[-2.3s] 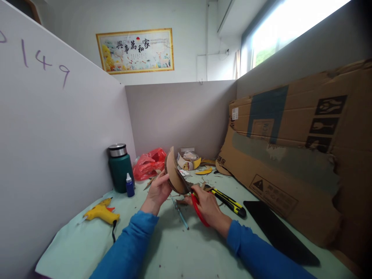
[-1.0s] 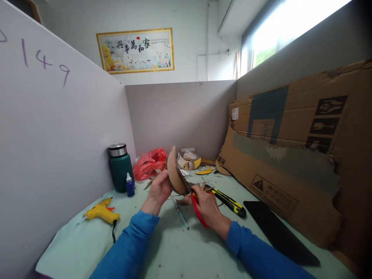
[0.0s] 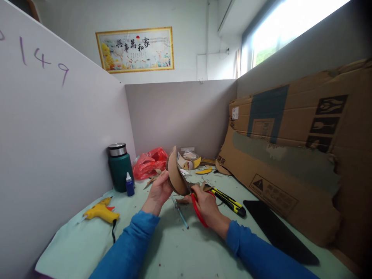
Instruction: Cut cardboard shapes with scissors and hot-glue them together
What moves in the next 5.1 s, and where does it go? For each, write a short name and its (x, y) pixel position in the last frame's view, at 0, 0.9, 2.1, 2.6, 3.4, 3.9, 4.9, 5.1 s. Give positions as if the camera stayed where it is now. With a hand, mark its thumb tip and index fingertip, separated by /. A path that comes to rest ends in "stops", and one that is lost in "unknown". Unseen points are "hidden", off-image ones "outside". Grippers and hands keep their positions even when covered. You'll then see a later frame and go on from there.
left hand: (169, 172)/(170, 171) (168, 172)/(169, 170) (168, 172)/(169, 168) (167, 171)/(171, 167) (170, 173)/(173, 167) (171, 174)/(173, 163) stops

